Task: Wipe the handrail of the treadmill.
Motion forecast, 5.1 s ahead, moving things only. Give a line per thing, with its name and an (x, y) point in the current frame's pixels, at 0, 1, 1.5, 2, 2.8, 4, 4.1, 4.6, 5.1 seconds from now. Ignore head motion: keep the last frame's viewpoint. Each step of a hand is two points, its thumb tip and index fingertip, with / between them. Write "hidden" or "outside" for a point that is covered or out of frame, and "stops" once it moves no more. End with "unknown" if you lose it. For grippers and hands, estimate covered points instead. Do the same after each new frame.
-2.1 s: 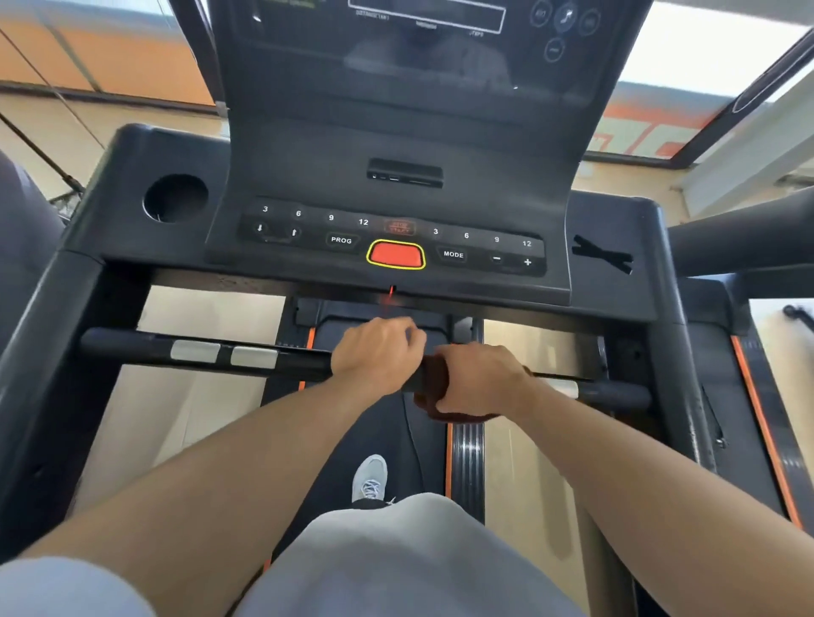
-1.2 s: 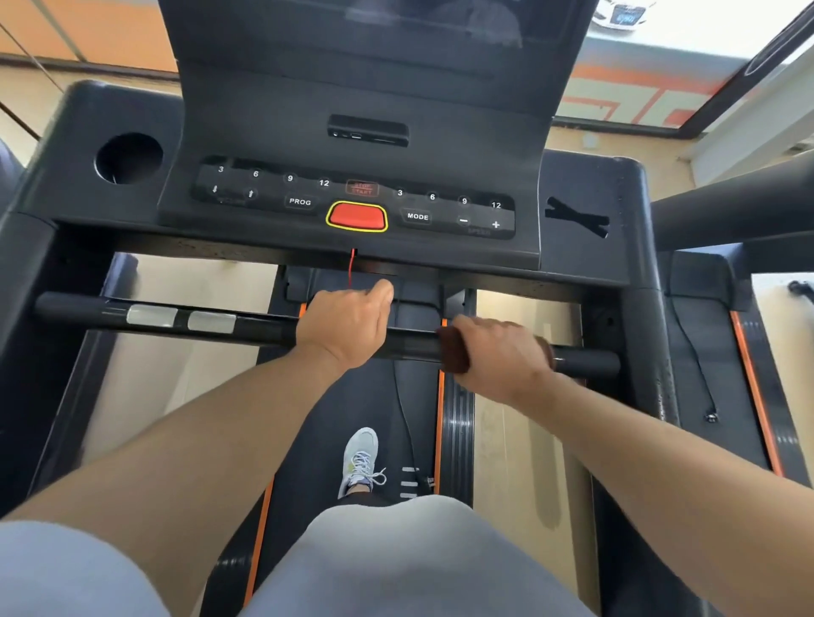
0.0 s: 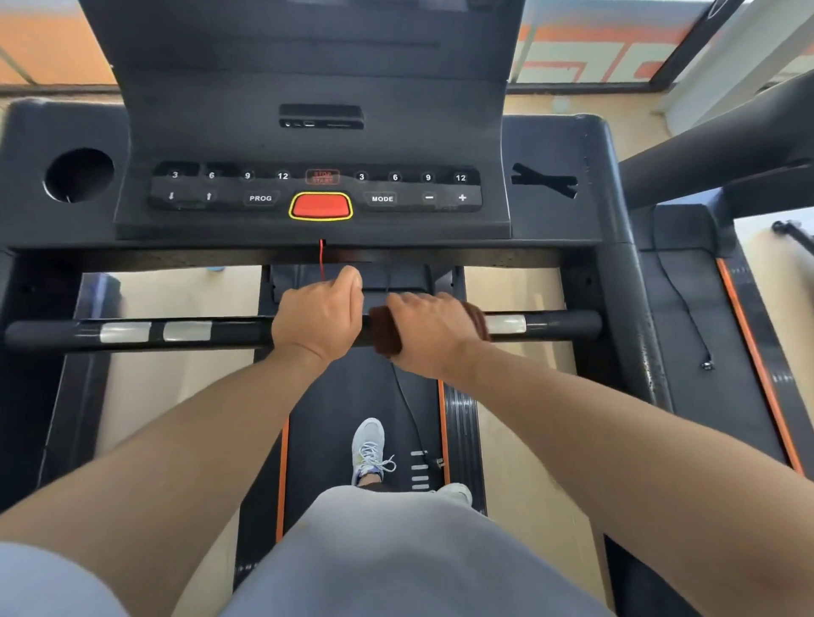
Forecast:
brown cleaning cloth: (413, 328) (544, 332) (560, 335) (708, 574) outside (610, 353) (610, 355) (639, 495) outside
left hand: (345, 283)/(343, 294) (445, 300)/(447, 296) (567, 301)/(549, 298) (739, 545)/(805, 538) outside (596, 382)/(596, 345) (610, 422)/(603, 351) outside/(636, 529) outside
right hand: (385, 344)/(393, 314) (541, 365)/(560, 310) (611, 435)/(625, 403) (801, 546)/(755, 498) outside (625, 326)/(660, 307) (625, 322)/(651, 303) (622, 521)/(701, 448) outside

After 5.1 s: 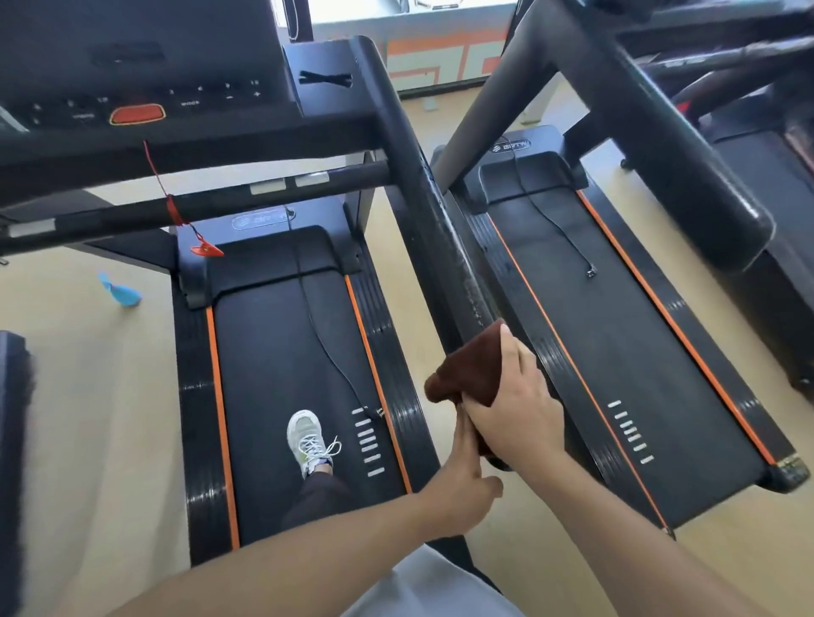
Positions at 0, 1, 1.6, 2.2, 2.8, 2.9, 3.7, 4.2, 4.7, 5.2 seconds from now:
brown cleaning cloth: (473, 369) (459, 230) (457, 227) (470, 322) (470, 324) (469, 324) (484, 342) (461, 302) (453, 309) (475, 298)
left hand: (496, 490)/(471, 388) (455, 237)/(464, 211) (451, 169)/(452, 166) (454, 330)/(434, 282) (459, 354)/(463, 350) (459, 347)/(464, 347) (474, 337)/(464, 320) (402, 243)/(371, 218) (435, 302)/(438, 329) (397, 280)/(395, 281)
right hand: (463, 393)/(508, 327) (469, 219)/(465, 255) (452, 196)/(448, 219) (489, 306)/(491, 310) (523, 384)/(522, 373) (526, 377)/(522, 374) (521, 319)/(516, 327) (474, 211)/(476, 186) (490, 298)/(476, 339) (570, 282)/(575, 277)

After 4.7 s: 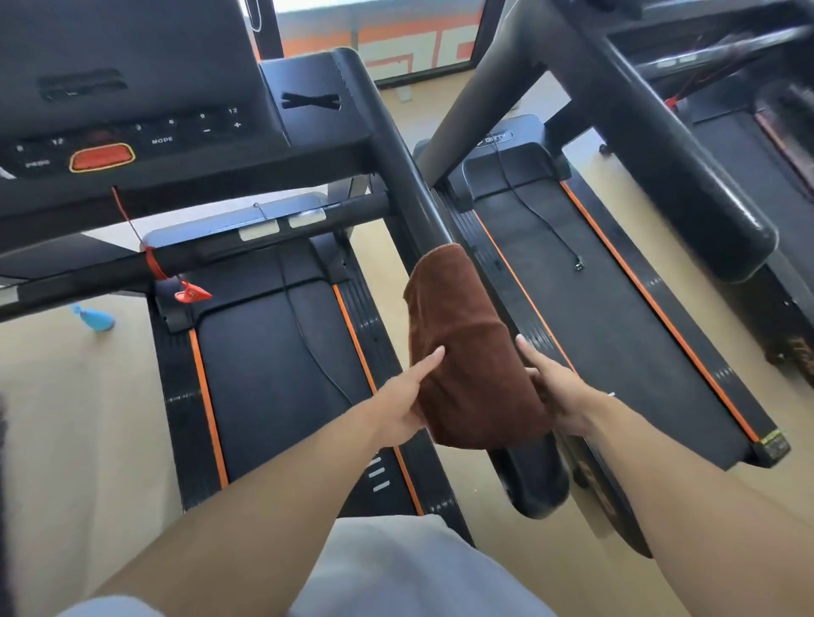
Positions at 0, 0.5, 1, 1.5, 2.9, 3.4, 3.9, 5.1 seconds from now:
brown cleaning cloth: (471, 354) (504, 360) (564, 417) (470, 344) (311, 70) (317, 70) (324, 81) (362, 123)
left hand: (453, 351)/(453, 371) (419, 344)/(416, 345) (435, 343)/(396, 328) (461, 339)/(475, 351) (299, 66)/(278, 39) (286, 38)/(258, 34) (278, 33)/(263, 38) (301, 42)/(274, 37)
right hand: (509, 341)/(491, 376) (600, 334)/(603, 325) (649, 335)/(692, 294) (449, 347)/(501, 307) (308, 33)/(327, 52) (315, 98)/(295, 95) (289, 104)/(296, 88) (357, 144)/(375, 107)

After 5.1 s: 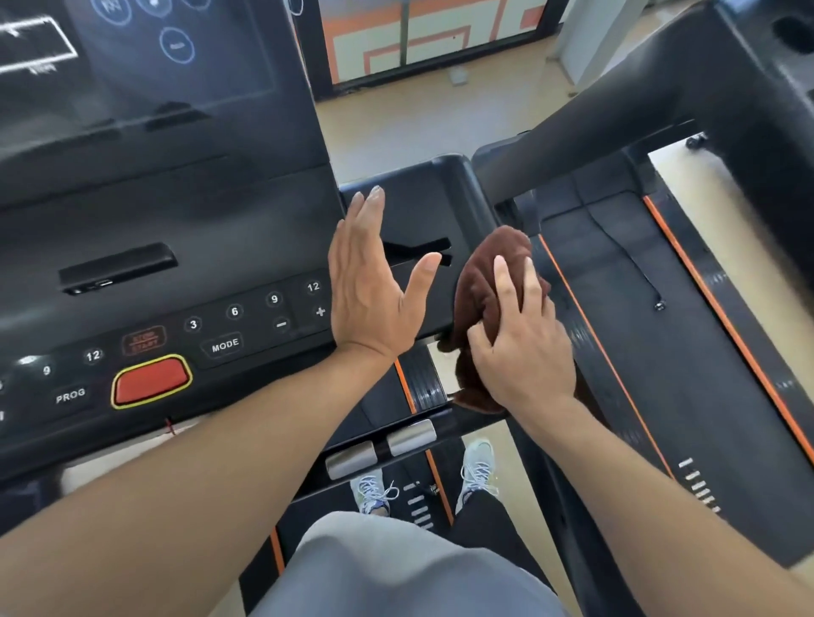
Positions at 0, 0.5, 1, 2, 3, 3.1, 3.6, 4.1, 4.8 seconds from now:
brown cleaning cloth: (490, 305) (455, 233) (449, 293) outside outside outside outside outside outside
left hand: (429, 240)/(376, 196) (416, 244)/(368, 198) (400, 250)/(374, 207) outside outside outside outside outside outside
right hand: (478, 326)/(501, 265) (430, 214)/(437, 163) (459, 371)/(412, 314) outside outside outside outside outside outside

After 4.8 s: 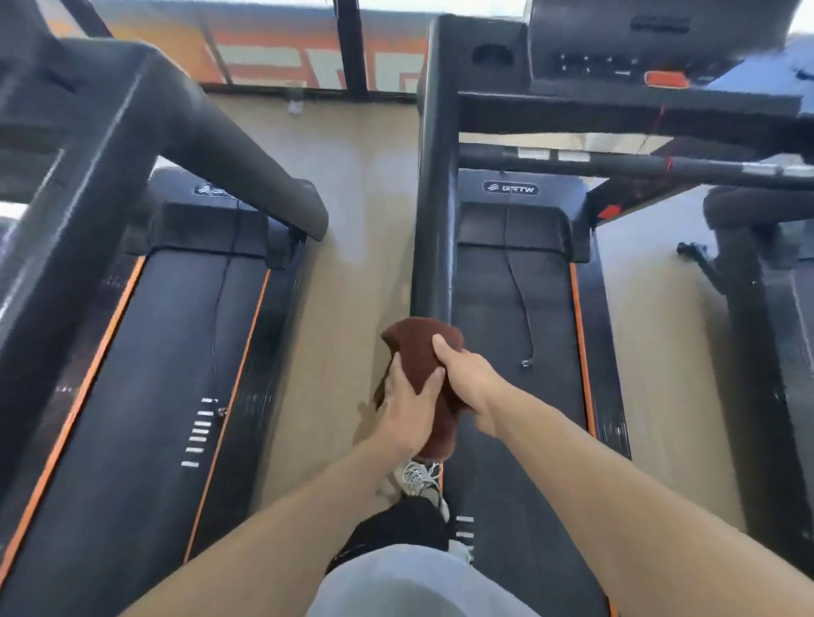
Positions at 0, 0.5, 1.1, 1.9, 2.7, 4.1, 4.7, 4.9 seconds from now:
brown cleaning cloth: (422, 375) (434, 285) (438, 181) (435, 241) (427, 401) (454, 48) (462, 91) (464, 85)
left hand: (444, 364)/(405, 351) (441, 256)/(410, 263) (453, 160)/(414, 176) (444, 265)/(412, 266) (395, 458)/(412, 446) (455, 45)/(425, 37) (470, 111)/(444, 79) (469, 108)/(446, 76)
right hand: (432, 336)/(426, 350) (430, 232)/(431, 261) (444, 142)/(434, 168) (422, 236)/(460, 198) (376, 425)/(407, 414) (464, 31)/(456, 13) (482, 69)/(485, 58) (479, 73)/(481, 70)

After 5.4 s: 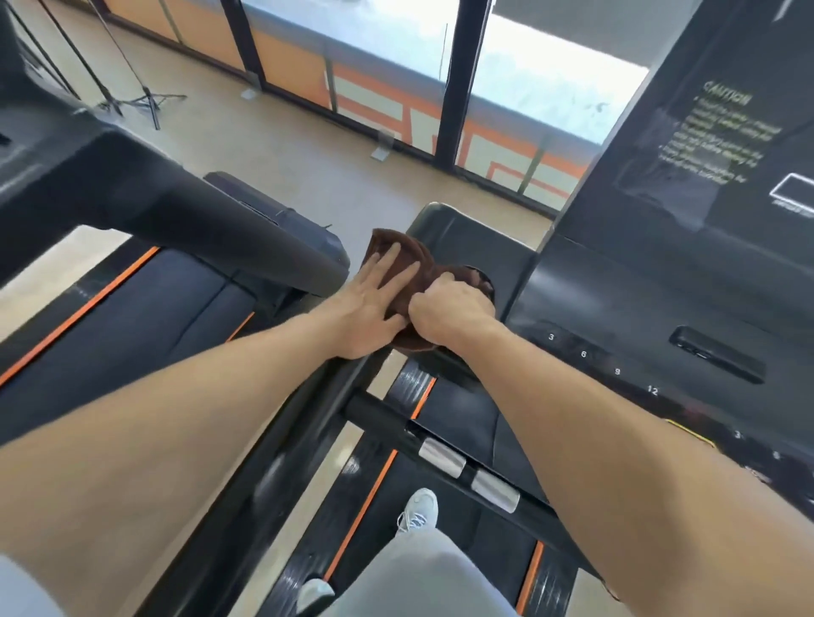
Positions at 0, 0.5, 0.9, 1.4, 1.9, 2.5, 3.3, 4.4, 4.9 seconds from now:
brown cleaning cloth: (417, 290) (461, 367) (450, 339) (438, 307) (456, 296) (451, 347) (465, 330) (436, 309) (440, 309)
left hand: (406, 312)/(415, 258) (435, 353)/(423, 319) (363, 289)/(347, 275) (345, 288)/(340, 279) (355, 294)/(356, 288) (358, 295)/(362, 297) (363, 295)/(364, 305) stops
right hand: (421, 303)/(439, 301) (470, 309)/(470, 319) (439, 315)/(433, 299) (388, 270)/(412, 234) (429, 297)/(449, 280) (437, 302)/(453, 309) (441, 324)/(446, 317) (414, 290)/(408, 261) (436, 262)/(459, 235)

